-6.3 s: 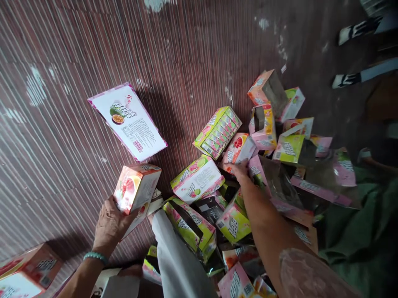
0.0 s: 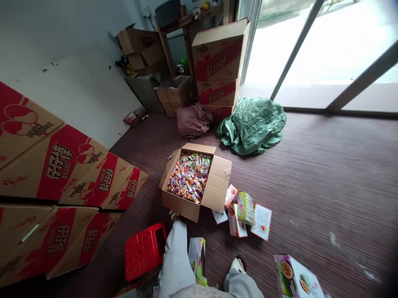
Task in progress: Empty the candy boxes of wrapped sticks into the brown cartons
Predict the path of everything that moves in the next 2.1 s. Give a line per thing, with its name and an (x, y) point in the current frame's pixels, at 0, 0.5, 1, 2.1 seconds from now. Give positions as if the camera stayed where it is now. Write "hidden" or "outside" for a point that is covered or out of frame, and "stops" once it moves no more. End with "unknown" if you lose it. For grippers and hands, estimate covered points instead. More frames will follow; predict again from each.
red plastic stool: (145, 252) (140, 231) (168, 250) (168, 250)

